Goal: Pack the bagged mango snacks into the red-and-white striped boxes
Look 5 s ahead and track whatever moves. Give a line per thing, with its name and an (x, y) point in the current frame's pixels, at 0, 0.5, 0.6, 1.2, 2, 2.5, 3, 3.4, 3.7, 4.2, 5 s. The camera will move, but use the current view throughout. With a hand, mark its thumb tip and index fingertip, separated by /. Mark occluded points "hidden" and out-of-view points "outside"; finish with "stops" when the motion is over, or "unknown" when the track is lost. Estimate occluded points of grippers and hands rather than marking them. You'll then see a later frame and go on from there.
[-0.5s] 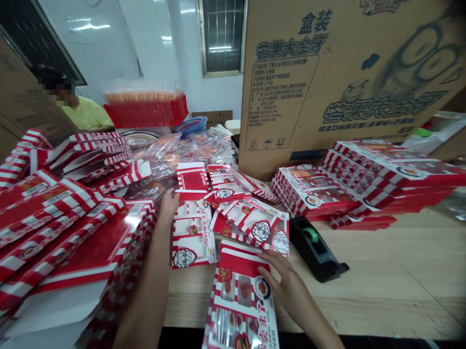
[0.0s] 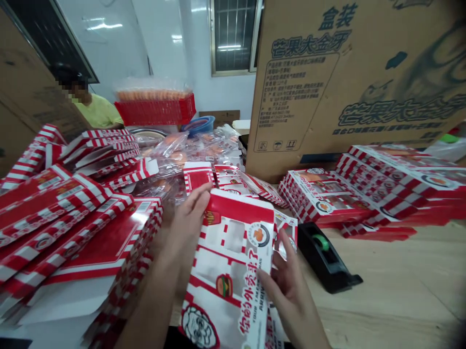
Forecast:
red-and-white striped box: (229, 271) (242, 299) (241, 301) (238, 305) (241, 330) (241, 330) (241, 330) (241, 330) (241, 330) (246, 322) (266, 338)
clear bag of mango snacks: hidden hidden hidden hidden (229, 196) (252, 214) (257, 196) (285, 223) (283, 236) (335, 220) (286, 248)
clear bag of mango snacks: hidden (164, 184) (164, 184) (172, 170) hidden hidden hidden hidden hidden hidden hidden
right hand: (265, 271)/(281, 230) (271, 305)/(265, 270) (269, 303)/(264, 270) (266, 311)/(256, 273) (285, 284)/(271, 251) (287, 263)/(280, 242) (311, 256)/(288, 233) (286, 259)/(276, 242) (313, 261)/(292, 244) (322, 230)/(324, 225) (310, 247)/(296, 238)

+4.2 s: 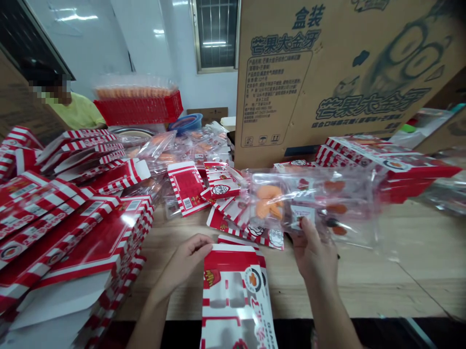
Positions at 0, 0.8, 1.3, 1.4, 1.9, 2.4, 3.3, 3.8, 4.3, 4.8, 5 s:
red-and-white striped box: (267, 291) (267, 291) (267, 291) (267, 291) (267, 291) (267, 291) (176, 289) (173, 281) (170, 274) stops
red-and-white striped box: (236, 302) (254, 313) (262, 314) (261, 315) (253, 315) (253, 322) (179, 297) (171, 289) (240, 258) (249, 262) (252, 268)
clear bag of mango snacks: (313, 206) (273, 234) (273, 236) (271, 240) (250, 312) hidden hidden hidden hidden hidden hidden
left hand: (215, 247)/(215, 248) (226, 261)/(218, 272) (230, 274)/(218, 282) (231, 276)/(218, 284) (226, 270)/(222, 261) (230, 262)/(230, 280) (174, 251)/(172, 244) (165, 247)/(155, 231) (225, 273)/(225, 261) (214, 266)/(221, 259) (212, 258)/(210, 235)
right hand: (303, 215)/(305, 211) (292, 231)/(282, 225) (297, 207)/(294, 198) (296, 209)/(292, 202) (275, 279)/(270, 279) (287, 295)/(268, 291) (195, 264)/(198, 243) (188, 262)/(198, 234) (267, 293)/(273, 266) (281, 267)/(274, 269) (284, 266)/(287, 239)

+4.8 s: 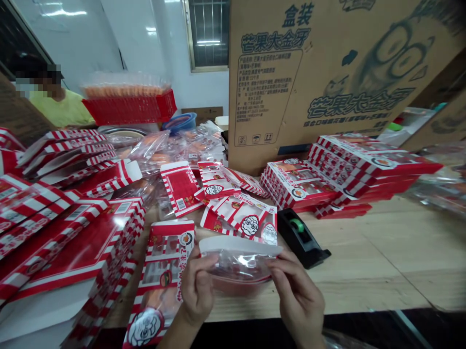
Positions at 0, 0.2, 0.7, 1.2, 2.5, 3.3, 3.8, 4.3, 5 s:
red-and-white striped box: (238, 264) (240, 272) (244, 280) (239, 281) (244, 281) (244, 263) (248, 264) (246, 261) (257, 271)
left hand: (204, 268)/(212, 261) (201, 261)/(199, 237) (211, 279)/(223, 298) (215, 287)/(222, 272) (226, 297)/(225, 279) (224, 269)/(223, 270) (227, 265)/(227, 270) (227, 263)/(231, 266) (239, 286)/(256, 283)
right hand: (272, 266)/(264, 269) (273, 266)/(277, 239) (263, 298)/(260, 299) (251, 281)/(248, 278) (263, 298)/(260, 281) (261, 278)/(255, 278) (317, 242)/(316, 250) (319, 261)/(319, 266) (265, 267)/(295, 243)

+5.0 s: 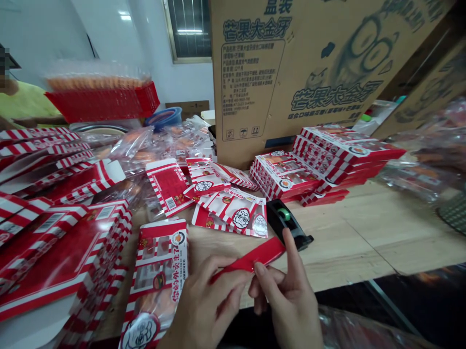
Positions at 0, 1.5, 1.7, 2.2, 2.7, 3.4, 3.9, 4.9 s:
red-and-white striped box: (157, 281) (157, 284) (231, 266) (251, 259) (252, 262) (250, 267) (252, 267) (249, 261)
red-and-white striped box: (249, 262) (347, 246) stops
left hand: (232, 279)/(248, 275) (144, 294)/(130, 267) (194, 267)/(187, 245) (216, 264)/(225, 259) (231, 256)/(244, 261) (228, 269)/(236, 264) (229, 276)/(235, 268) (230, 268)/(237, 268)
right hand: (256, 258)/(283, 231) (310, 240)/(306, 226) (275, 250)/(279, 222) (281, 252)/(277, 252) (286, 263)/(273, 264) (272, 271)/(266, 268) (274, 285)/(266, 269) (286, 274)/(274, 274)

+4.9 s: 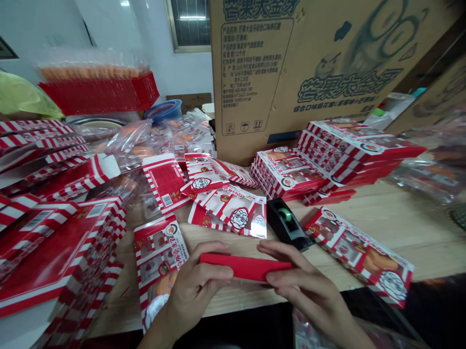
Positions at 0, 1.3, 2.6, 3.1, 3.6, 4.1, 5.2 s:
red-and-white striped box: (245, 269) (245, 266) (293, 313) (339, 286) (382, 261) stops
red-and-white striped box: (162, 267) (162, 267) (162, 267) (165, 271) (184, 304) (194, 305) (200, 271)
left hand: (224, 276)/(231, 277) (227, 278)/(235, 276) outside/(289, 348) (171, 241)/(159, 232) (189, 273)/(193, 255) (177, 253)/(183, 231) (198, 272)/(193, 242)
right hand: (286, 287)/(272, 287) (306, 257)/(305, 261) outside/(305, 285) unknown

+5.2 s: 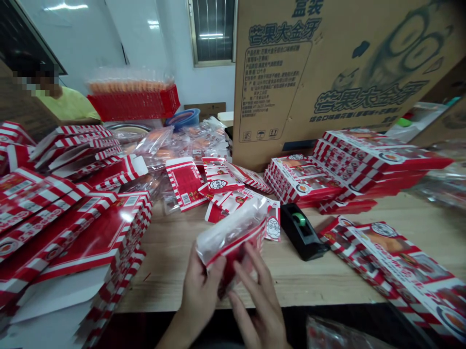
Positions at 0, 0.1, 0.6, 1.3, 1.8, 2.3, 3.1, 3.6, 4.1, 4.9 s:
red-and-white striped box: (233, 244) (229, 256) (238, 249) (237, 251) (234, 250) (233, 257) (229, 240) (237, 253) (239, 227) (233, 236)
left hand: (221, 257)/(214, 233) (205, 246)/(197, 228) (205, 255)/(211, 245) (216, 262)/(229, 281) (215, 265)/(221, 260) (215, 276)/(221, 272) (222, 264)/(225, 260) (222, 264)/(221, 261) unknown
right hand: (240, 284)/(243, 259) (256, 265)/(266, 241) (268, 254)/(263, 243) (262, 281)/(252, 275) (253, 267)/(250, 266) (253, 290)/(245, 273) (254, 260)/(241, 253) (260, 250)/(257, 244) (266, 251)/(262, 234) (249, 233)/(246, 231)

